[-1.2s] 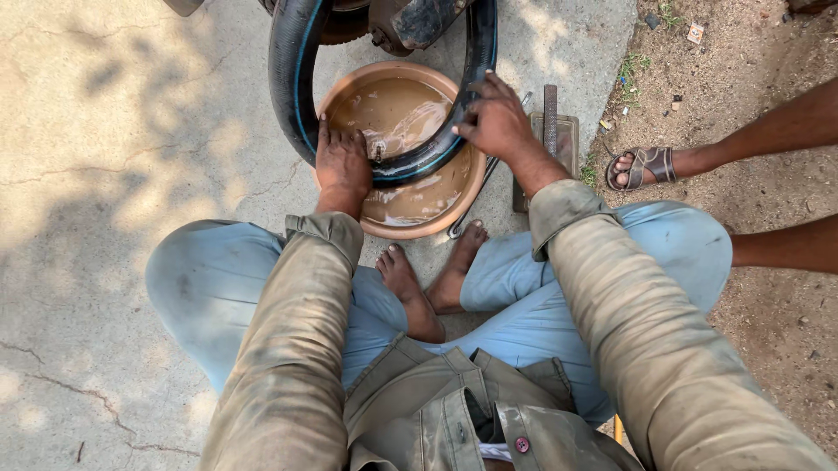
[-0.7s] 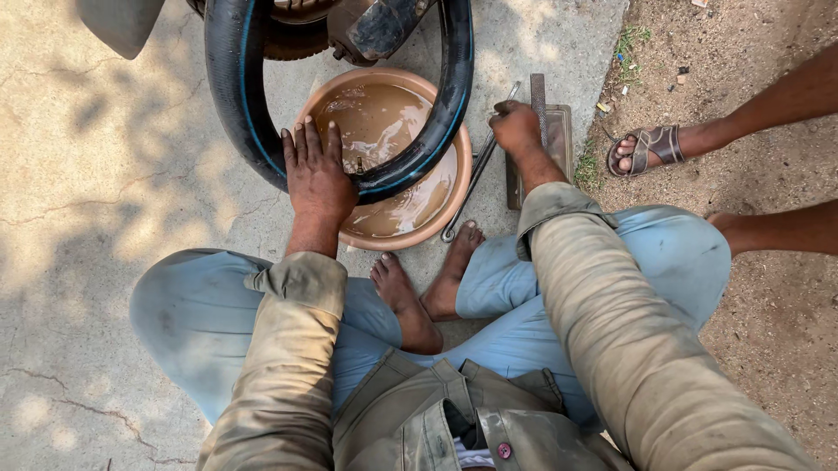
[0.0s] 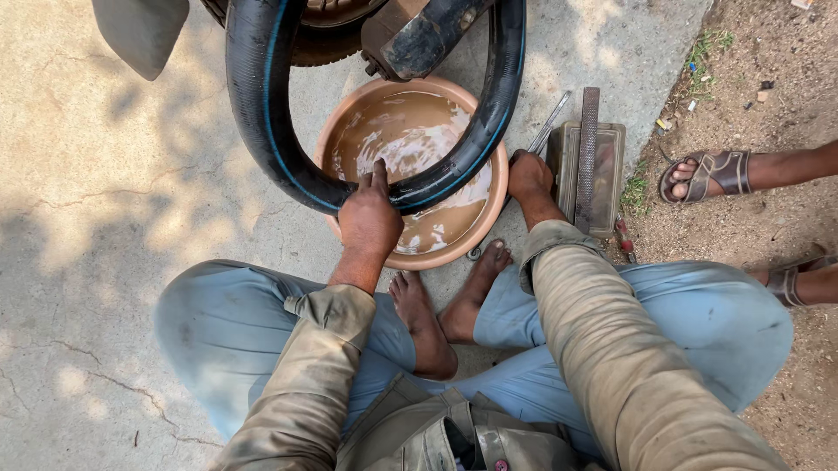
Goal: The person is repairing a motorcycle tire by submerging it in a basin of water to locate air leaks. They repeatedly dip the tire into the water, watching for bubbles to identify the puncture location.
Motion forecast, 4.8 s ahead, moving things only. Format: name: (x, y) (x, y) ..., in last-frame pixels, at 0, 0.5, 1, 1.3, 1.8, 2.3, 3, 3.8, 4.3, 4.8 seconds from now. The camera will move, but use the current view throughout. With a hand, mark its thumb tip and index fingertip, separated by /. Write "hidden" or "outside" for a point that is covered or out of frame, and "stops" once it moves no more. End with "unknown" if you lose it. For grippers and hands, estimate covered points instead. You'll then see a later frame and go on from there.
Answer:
black inner tube with blue stripe: (270, 131) (301, 154) (302, 162) (298, 163) (298, 163) (304, 173) stops
small metal valve tool: hidden (484, 105) (398, 174) (395, 177) (385, 180) (383, 186) (382, 177) stops
left hand: (382, 204)/(374, 161) (395, 200)/(389, 177) (393, 195)/(386, 179) (391, 200)/(385, 184) (396, 203)/(386, 181) (395, 186)/(386, 183) (389, 190)/(385, 185) stops
right hand: (508, 164)/(513, 164) (490, 110)/(486, 96) (405, 154)/(408, 153) (403, 157)/(406, 156) (390, 168)/(401, 163) (389, 176)/(392, 170) (387, 159)/(411, 149) (388, 164)/(406, 153) (389, 164)/(400, 148) (388, 158)/(400, 145)

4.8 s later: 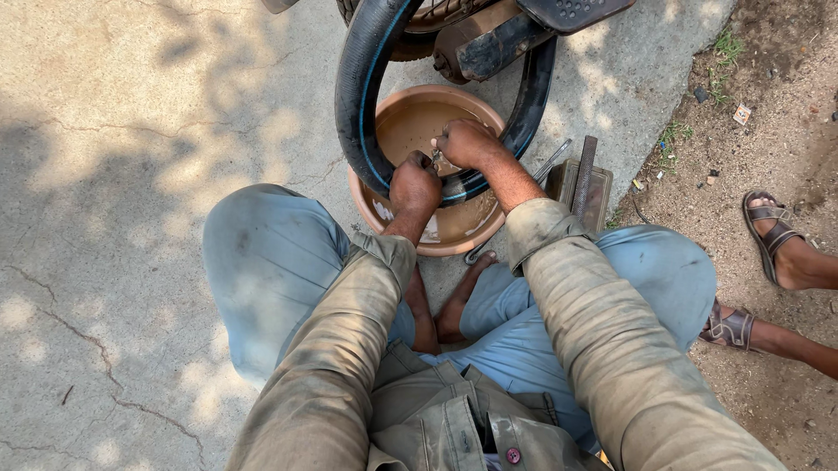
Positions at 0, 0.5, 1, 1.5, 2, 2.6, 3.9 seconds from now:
black inner tube with blue stripe: (357, 128) (357, 130) (358, 123) (360, 114) (365, 106) (376, 106) (522, 48)
small metal valve tool: (436, 153) (439, 149) (434, 143) (472, 143) hidden hidden (528, 258)
left hand: (431, 168)/(427, 164) (434, 167)/(427, 163) (431, 159)/(427, 155) (457, 160)/(425, 155) (429, 156)/(418, 134) (388, 140)/(389, 107) (556, 163)/(561, 111)
right hand: (436, 143)/(447, 137) (440, 142)/(442, 140) (436, 133)/(436, 134) (484, 127)/(481, 130) (533, 234)/(538, 232) (463, 227)/(458, 191) outside

